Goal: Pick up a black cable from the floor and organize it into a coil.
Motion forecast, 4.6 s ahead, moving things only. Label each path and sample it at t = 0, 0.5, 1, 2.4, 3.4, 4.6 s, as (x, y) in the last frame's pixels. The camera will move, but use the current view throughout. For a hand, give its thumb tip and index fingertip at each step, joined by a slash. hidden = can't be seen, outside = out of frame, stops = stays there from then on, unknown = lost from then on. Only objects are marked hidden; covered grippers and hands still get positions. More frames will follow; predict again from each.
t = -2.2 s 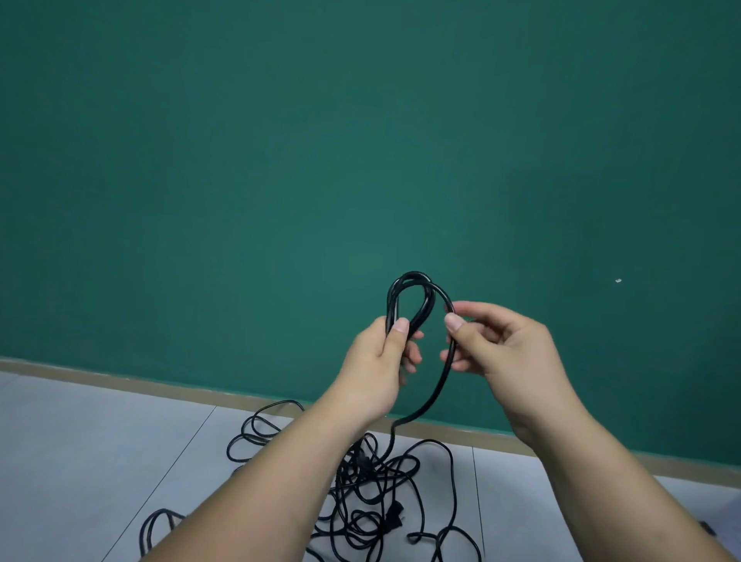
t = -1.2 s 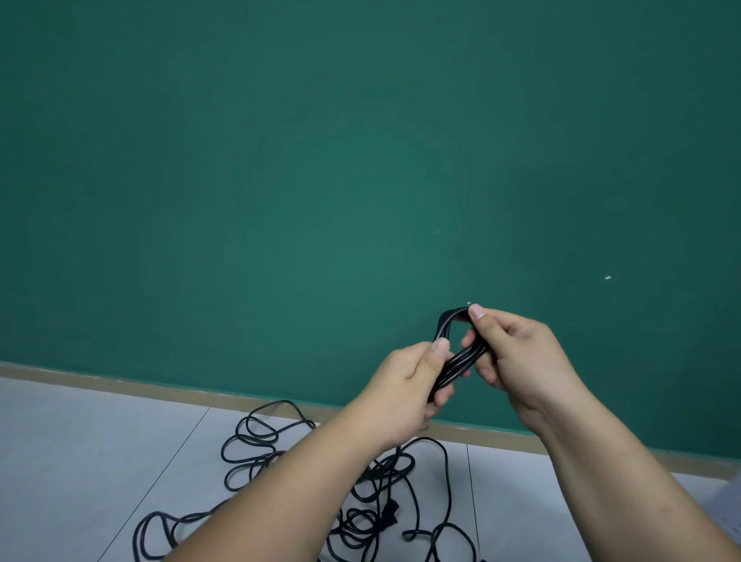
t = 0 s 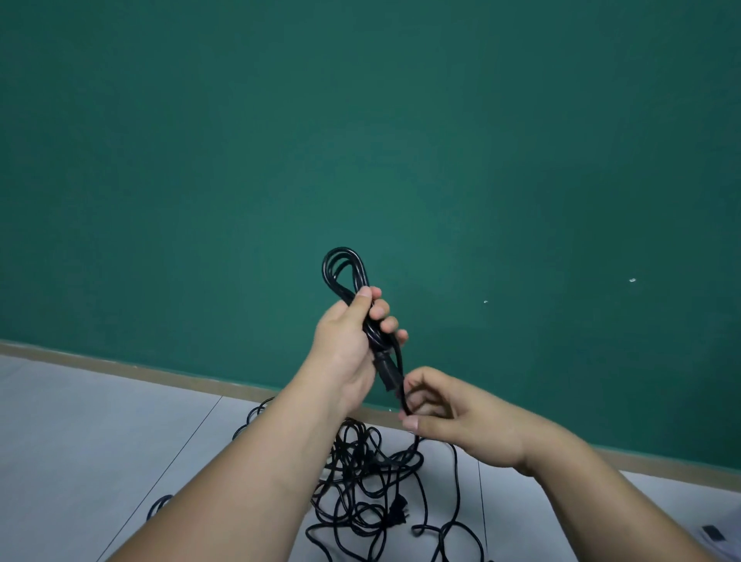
black power cable: (361, 311) (366, 296) (447, 350) (446, 337) (464, 351) (447, 360)
left hand: (369, 290)/(377, 294) (371, 295)/(377, 310) (469, 372)/(456, 376) (451, 348)/(452, 368) (473, 364)/(476, 380) (452, 371)/(453, 396)
right hand: (403, 421)/(400, 400) (441, 340)/(435, 338) (468, 335)/(479, 308) (483, 314)/(479, 292) (494, 318)/(476, 315) (469, 301)/(461, 336)

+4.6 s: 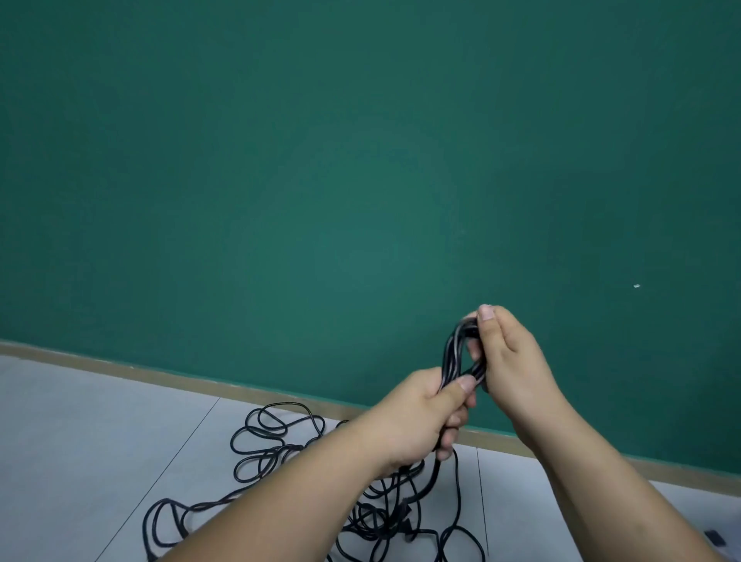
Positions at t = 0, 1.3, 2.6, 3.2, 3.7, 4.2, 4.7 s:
black power cable: (460, 365) (310, 283) (428, 349) (427, 339) (449, 350) (452, 363) (462, 385)
left hand: (465, 377)/(466, 402) (322, 283)/(323, 301) (433, 353)/(423, 380) (436, 346)/(436, 367) (448, 336)/(445, 362) (459, 367)/(435, 388) (476, 368)/(474, 399)
right hand: (482, 306)/(473, 341) (411, 369)/(410, 370) (471, 310)/(466, 334) (465, 321)/(441, 313) (485, 301)/(471, 330) (468, 309)/(475, 357) (483, 304)/(502, 351)

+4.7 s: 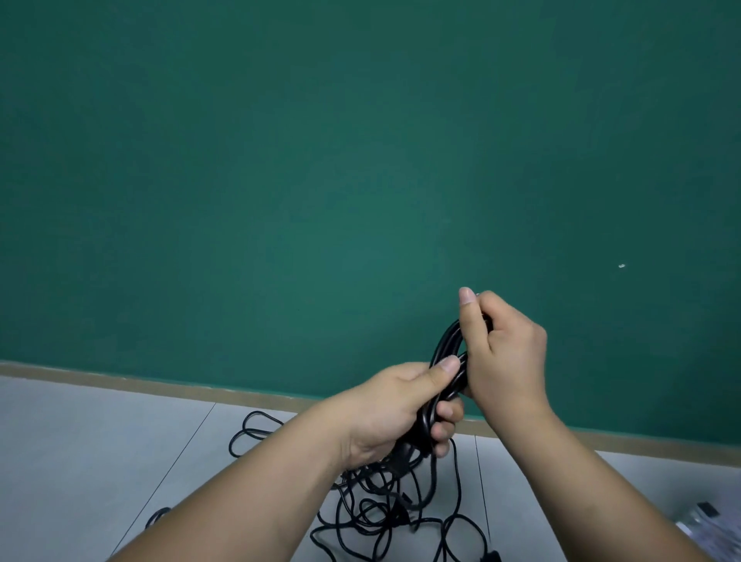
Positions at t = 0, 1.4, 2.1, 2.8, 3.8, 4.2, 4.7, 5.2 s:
black power cable: (446, 377) (267, 283) (297, 289) (411, 337) (429, 359) (436, 373) (447, 366) (450, 369)
left hand: (458, 358)/(458, 389) (288, 278)/(295, 291) (319, 284)/(322, 298) (430, 343)/(432, 365) (439, 364)/(451, 388) (452, 388)/(440, 410) (466, 385)/(452, 380) (476, 400)/(460, 384)
right hand: (463, 293)/(485, 340) (408, 362)/(413, 366) (403, 338)/(417, 383) (431, 332)/(460, 315) (458, 317)/(442, 310) (442, 308)/(431, 307) (451, 307)/(453, 323) (452, 310)/(462, 339)

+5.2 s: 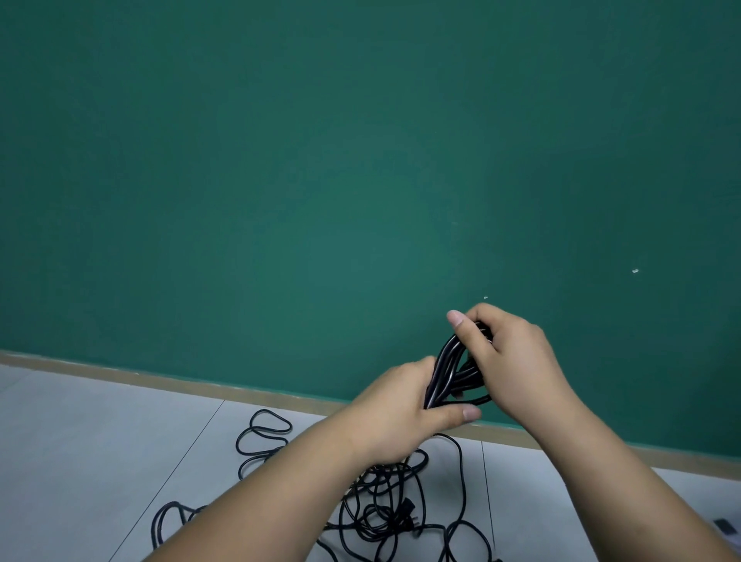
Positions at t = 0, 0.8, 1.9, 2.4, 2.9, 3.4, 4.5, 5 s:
black power cable: (452, 373) (443, 368) (339, 300) (429, 350) (389, 328) (428, 345) (455, 369) (450, 369)
left hand: (477, 405)/(462, 388) (454, 391)/(440, 396) (356, 294)/(344, 318) (445, 377)/(443, 375) (399, 348)/(390, 357) (436, 365)/(420, 376) (466, 390)/(456, 389) (472, 399)/(461, 388)
right hand: (454, 313)/(465, 343) (456, 309)/(464, 342) (402, 350)/(399, 349) (439, 344)/(480, 330) (463, 295)/(459, 307) (469, 308)/(463, 289) (459, 315)/(461, 331) (458, 309)/(439, 307)

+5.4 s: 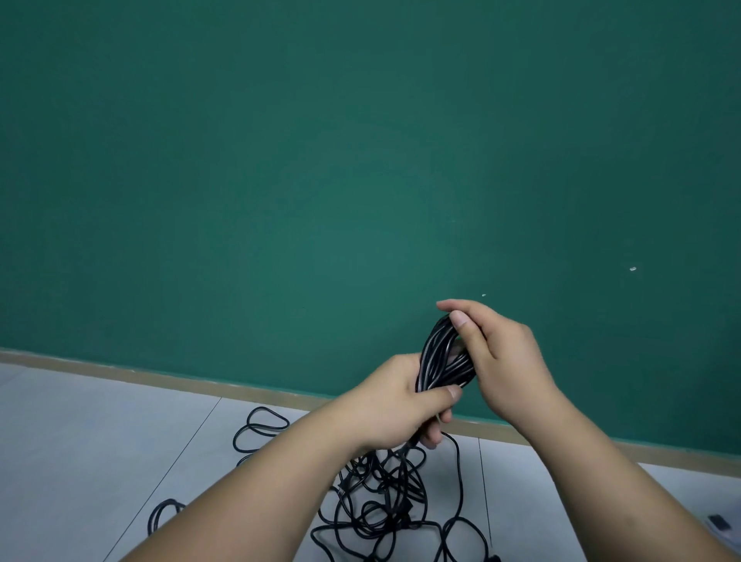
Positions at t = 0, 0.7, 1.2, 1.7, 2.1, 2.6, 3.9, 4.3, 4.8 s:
black power cable: (440, 365) (344, 297) (273, 275) (382, 303) (422, 335) (403, 330) (420, 340) (360, 298) (277, 272)
left hand: (452, 387)/(445, 396) (362, 285)/(364, 295) (295, 262)/(298, 275) (390, 281)/(396, 326) (434, 341)/(444, 350) (405, 349)/(404, 353) (431, 357)/(435, 369) (381, 299)/(386, 305) (298, 283)/(309, 287)
right hand: (457, 314)/(436, 309) (406, 356)/(379, 376) (411, 364)/(414, 371) (440, 310)/(434, 291) (441, 313)/(469, 313) (461, 286)/(465, 301) (448, 313)/(446, 300) (416, 346)/(390, 371) (413, 381)/(413, 381)

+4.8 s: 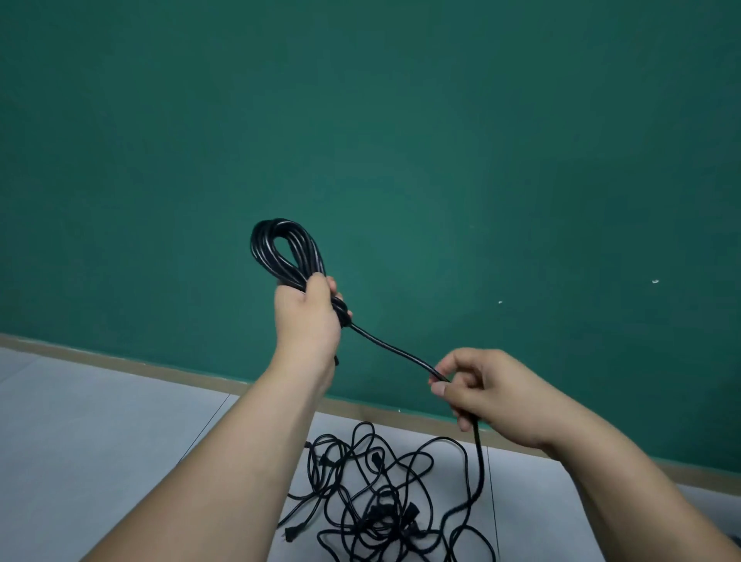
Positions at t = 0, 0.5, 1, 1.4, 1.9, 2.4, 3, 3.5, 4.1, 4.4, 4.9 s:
black power cable: (301, 272) (427, 329) (443, 338) (397, 317) (435, 343) (445, 343) (443, 342) (448, 341) (363, 290) (358, 289) (326, 275)
left hand: (320, 285)/(331, 289) (438, 310)/(451, 322) (452, 356)/(454, 363) (407, 330)/(406, 341) (432, 367)/(431, 375) (447, 364)/(445, 380) (452, 357)/(465, 358) (465, 362)/(458, 378) (389, 289)/(392, 297) (385, 287)/(391, 302) (350, 271)/(358, 295)
right hand: (434, 388)/(434, 387) (458, 320)/(467, 311) (456, 334)/(490, 336) (473, 310)/(458, 313) (485, 310)/(470, 323) (493, 313)/(482, 309) (486, 311)/(478, 306) (489, 309)/(482, 306) (420, 383)/(416, 381) (414, 369)/(412, 379) (421, 384)/(421, 392)

